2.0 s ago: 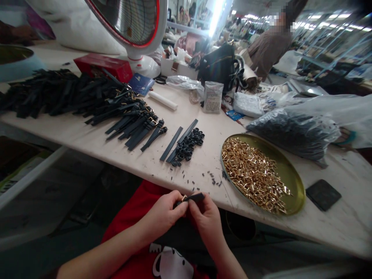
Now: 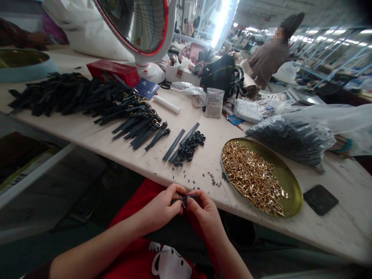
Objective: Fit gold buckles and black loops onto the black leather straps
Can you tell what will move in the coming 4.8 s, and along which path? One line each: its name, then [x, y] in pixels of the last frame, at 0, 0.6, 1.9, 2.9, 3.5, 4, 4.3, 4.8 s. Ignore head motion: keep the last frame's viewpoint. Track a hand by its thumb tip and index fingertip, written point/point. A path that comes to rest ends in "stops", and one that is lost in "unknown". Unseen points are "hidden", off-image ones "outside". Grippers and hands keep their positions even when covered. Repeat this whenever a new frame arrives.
black leather strap: [180, 201] [179, 202] [174, 235] [171, 166] [144, 138] stops
black leather strap: [174, 145] [174, 145] [174, 145] [174, 145] [172, 141] [157, 189] [170, 193] [173, 189]
gold buckle: [180, 198] [187, 196] [175, 233] [177, 164] hidden hidden hidden hidden
small black loop: [185, 201] [181, 198] [177, 234] [174, 164] hidden hidden hidden hidden
left hand: [182, 204]/[186, 196] [185, 198]/[180, 199] [179, 242]/[171, 255] [172, 171]/[171, 176] [166, 151]/[164, 153] [180, 163]/[173, 167] [184, 178]/[181, 186] [185, 173]/[185, 176]
right hand: [192, 199]/[190, 196] [186, 198]/[186, 203] [182, 237]/[180, 238] [177, 179]/[179, 166] [187, 168]/[183, 164] [228, 160]/[225, 158] [205, 144]/[203, 142] [203, 156]/[202, 153]

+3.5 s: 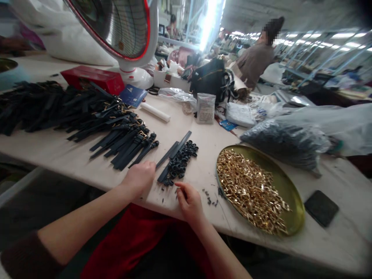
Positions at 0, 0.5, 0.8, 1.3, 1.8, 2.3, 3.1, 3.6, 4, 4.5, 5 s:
black leather strap: [166, 157] [141, 243] [162, 232] [166, 223] [179, 219] [180, 235] [188, 207] [187, 206] [181, 230] [174, 236] [175, 235]
gold buckle: hidden hidden hidden hidden hidden hidden hidden [215, 182] [198, 225] [186, 231] [181, 230]
small black loop: hidden hidden hidden [201, 173] [186, 216] [188, 235] hidden hidden hidden hidden hidden
left hand: [157, 171]/[156, 172] [169, 208]/[162, 208] [179, 214]/[175, 223] [179, 204]/[180, 207] [181, 223]/[176, 237] [183, 243]/[180, 257] [186, 208]/[185, 217] [189, 210]/[186, 222] [178, 242]/[174, 255] [168, 246]/[164, 260] [174, 242]/[171, 254]
right hand: [183, 192]/[178, 187] [230, 180]/[226, 177] [203, 159]/[201, 155] [201, 175]/[200, 170] [190, 215]/[188, 206] [190, 235]/[188, 230] [224, 170]/[226, 174] [215, 184]/[217, 188] [198, 231]/[204, 230] [189, 232]/[188, 225] [183, 231]/[185, 225]

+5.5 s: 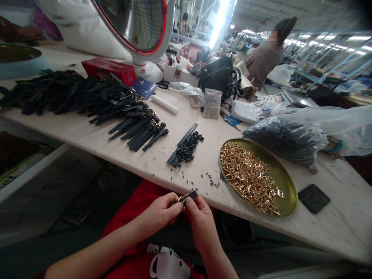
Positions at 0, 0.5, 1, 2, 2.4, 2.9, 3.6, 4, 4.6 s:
black leather strap: [185, 199] [183, 203] [185, 182] [182, 191] [182, 196] [178, 196] [181, 197] [180, 209] [177, 200]
gold buckle: [182, 199] [179, 199] [180, 180] [179, 189] [178, 194] [185, 192] hidden hidden hidden
small black loop: hidden hidden hidden [186, 189] [182, 197] [180, 194] hidden hidden hidden
left hand: [186, 202]/[178, 211] [184, 204]/[180, 213] [185, 185]/[185, 183] [185, 193]/[185, 201] [181, 199]/[184, 192] [182, 195]/[178, 195] [183, 198]/[184, 198] [181, 213]/[186, 207] [178, 200]/[177, 209]
right hand: [187, 199]/[184, 197] [187, 205]/[185, 206] [193, 170]/[189, 177] [188, 188]/[186, 189] [192, 194]/[185, 199] [184, 195]/[185, 199] [185, 200]/[183, 199] [186, 210]/[183, 212] [181, 197]/[177, 191]

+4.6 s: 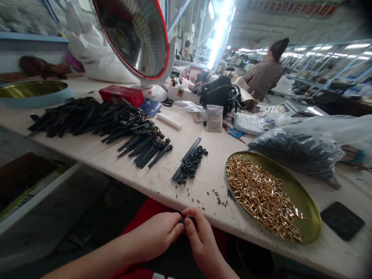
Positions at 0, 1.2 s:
black leather strap: [192, 149] [175, 154]
left hand: [183, 222]/[183, 232] [170, 151]/[167, 151]
right hand: [187, 219]/[183, 211] [197, 188]/[193, 184]

